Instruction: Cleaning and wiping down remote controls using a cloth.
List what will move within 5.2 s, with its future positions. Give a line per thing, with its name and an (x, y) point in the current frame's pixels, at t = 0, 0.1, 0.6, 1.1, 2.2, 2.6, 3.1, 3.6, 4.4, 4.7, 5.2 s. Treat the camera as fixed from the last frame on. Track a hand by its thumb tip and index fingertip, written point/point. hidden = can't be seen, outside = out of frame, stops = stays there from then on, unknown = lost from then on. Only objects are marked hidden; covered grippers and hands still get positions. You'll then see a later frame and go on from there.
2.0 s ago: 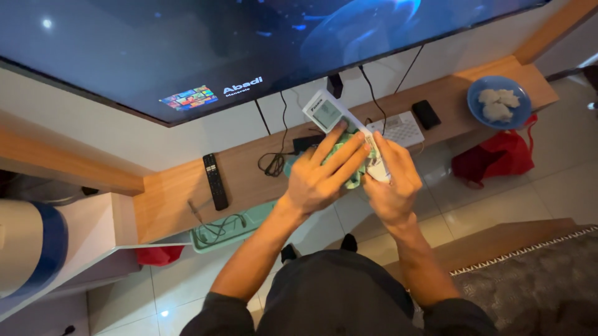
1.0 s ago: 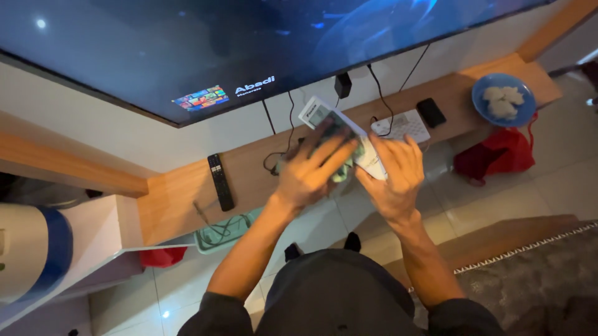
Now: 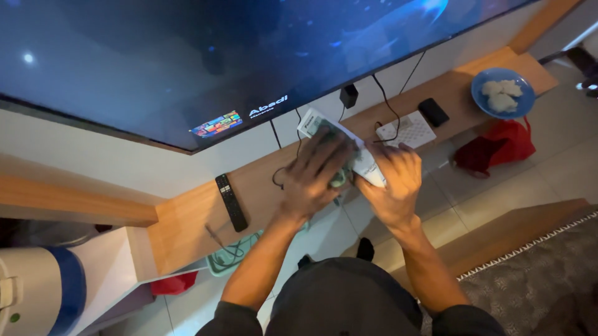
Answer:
white air conditioner remote: (346, 146) (346, 143) (362, 139) (380, 138) (384, 152) (388, 157) (384, 160) (379, 161) (384, 156) (379, 156) (383, 151)
green cloth: (335, 170) (335, 168) (353, 163) (373, 160) (373, 173) (373, 179) (371, 185) (368, 185) (389, 184) (391, 191) (405, 187)
left hand: (353, 172)/(348, 148) (350, 168)/(347, 143) (360, 160)/(365, 137) (374, 154)/(383, 131) (368, 163)/(379, 143) (370, 171)/(382, 150) (368, 180)/(380, 157) (369, 182)/(378, 160) (386, 187)/(402, 165) (391, 194)/(406, 173) (400, 193)/(417, 164)
right hand: (357, 173)/(370, 146) (356, 172)/(368, 143) (374, 167)/(386, 135) (390, 166)/(406, 134) (395, 177)/(412, 147) (398, 185)/(415, 154) (394, 190)/(412, 159) (390, 189)/(407, 159) (397, 187)/(412, 155) (400, 186)/(408, 154) (403, 176)/(411, 148)

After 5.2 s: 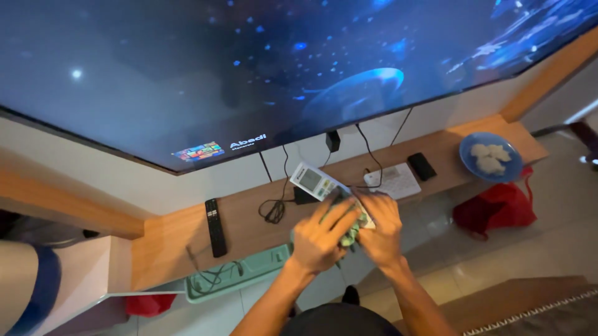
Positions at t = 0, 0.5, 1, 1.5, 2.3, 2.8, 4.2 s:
white air conditioner remote: (335, 193) (349, 186) (354, 195) (348, 208) (312, 210) (312, 206) (329, 189)
green cloth: (348, 230) (371, 221) (389, 229) (344, 227) (311, 227) (300, 226) (302, 212)
left hand: (345, 234)/(357, 209) (371, 220)/(379, 196) (386, 228)/(393, 206) (339, 223)/(343, 201) (322, 227)/(316, 208) (307, 220)/(306, 202) (291, 193)/(289, 177)
right hand: (351, 219)/(358, 193) (369, 209)/(373, 180) (381, 213)/(381, 186) (361, 230)/(369, 203) (326, 234)/(333, 206) (324, 230)/(331, 202) (333, 218)/(350, 193)

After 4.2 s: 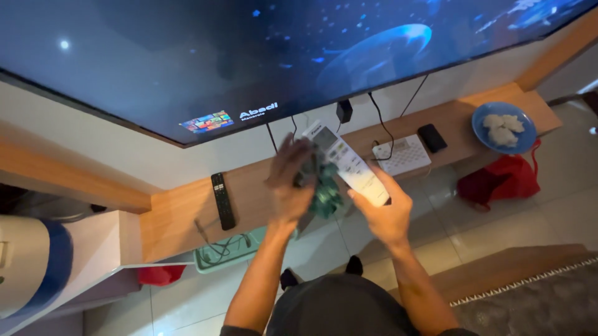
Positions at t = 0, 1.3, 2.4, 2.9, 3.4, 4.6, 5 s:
white air conditioner remote: (348, 162) (333, 176) (333, 171) (333, 173) (326, 185) (327, 183) (333, 181)
green cloth: (323, 185) (306, 195) (319, 191) (319, 194) (312, 198) (334, 210) (325, 203)
left hand: (311, 167)/(311, 150) (305, 165)/(298, 139) (310, 174)/(309, 155) (316, 181)/(314, 166) (305, 168)/(299, 163) (334, 186)/(332, 175) (321, 178)/(318, 169)
right hand: (352, 192)/(369, 166) (357, 189)/(348, 205) (342, 191)/(350, 164) (347, 193)/(353, 168) (337, 205)/(341, 177) (344, 201)/(349, 176) (347, 202)/(351, 176)

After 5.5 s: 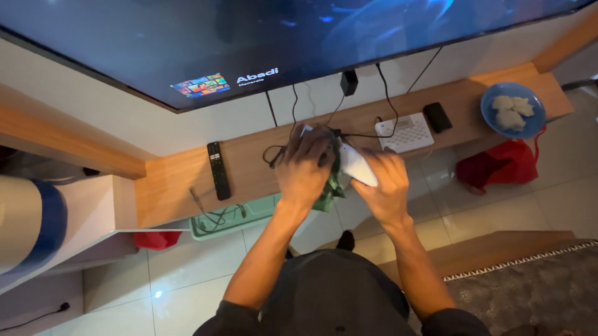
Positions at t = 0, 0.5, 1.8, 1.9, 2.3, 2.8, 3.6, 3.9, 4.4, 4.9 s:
green cloth: (330, 175) (327, 181) (332, 174) (331, 172) (320, 156) (336, 162) (315, 173) (315, 172) (321, 182) (318, 173)
left hand: (329, 150)/(327, 141) (322, 151)/(323, 140) (328, 156)/(327, 144) (331, 155)/(327, 142) (340, 161)/(304, 143) (351, 178)/(342, 148) (325, 181)/(329, 159) (325, 180)/(328, 157) (328, 182)/(328, 159) (325, 170)/(322, 144)
right hand: (355, 179)/(362, 151) (355, 183)/(365, 158) (353, 178)/(362, 151) (351, 179)/(364, 150) (341, 184)/(340, 173) (352, 179)/(341, 183) (333, 196)/(340, 175) (343, 202)/(346, 174) (337, 199)/(345, 171) (341, 188)/(351, 156)

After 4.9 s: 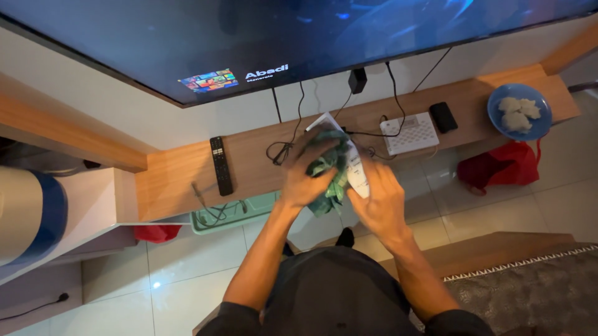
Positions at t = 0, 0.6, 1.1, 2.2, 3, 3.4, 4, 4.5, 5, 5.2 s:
white air conditioner remote: (347, 155) (342, 157) (330, 162) (231, 177) (310, 170) (293, 182) (246, 175) (237, 158) (238, 148) (238, 148)
green cloth: (328, 172) (325, 171) (313, 175) (217, 189) (302, 190) (273, 196) (224, 208) (219, 196) stops
left hand: (334, 169)/(333, 143) (335, 172)/(334, 144) (321, 174)/(316, 150) (230, 191)/(214, 165) (315, 191)/(310, 167) (281, 191)/(265, 170) (227, 202)/(216, 184) (219, 188)/(209, 176) stops
right hand: (350, 187)/(361, 155) (346, 187)/(357, 161) (341, 191)/(345, 162) (255, 200)/(248, 165) (319, 197)/(329, 166) (310, 207)/(309, 173) (261, 199)/(261, 168) (244, 176)/(246, 160) (242, 162)/(244, 151) (241, 164)/(248, 150)

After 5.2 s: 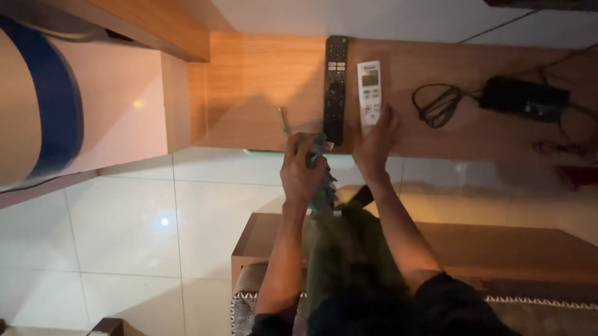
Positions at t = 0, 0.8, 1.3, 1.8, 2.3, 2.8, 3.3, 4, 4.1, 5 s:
white air conditioner remote: (370, 95) (367, 118) stops
green cloth: (321, 175) (312, 200) (405, 329) outside outside outside outside outside outside outside
black TV remote: (335, 90) (330, 91) (432, 170) (596, 321) outside outside outside outside outside (393, 240)
left hand: (321, 160)/(312, 136) (312, 177)/(303, 151) (413, 302)/(437, 265) outside outside outside outside outside outside outside
right hand: (357, 121)/(383, 102) (324, 146)/(336, 130) (462, 257)/(446, 233) outside outside outside outside outside outside outside/(406, 324)

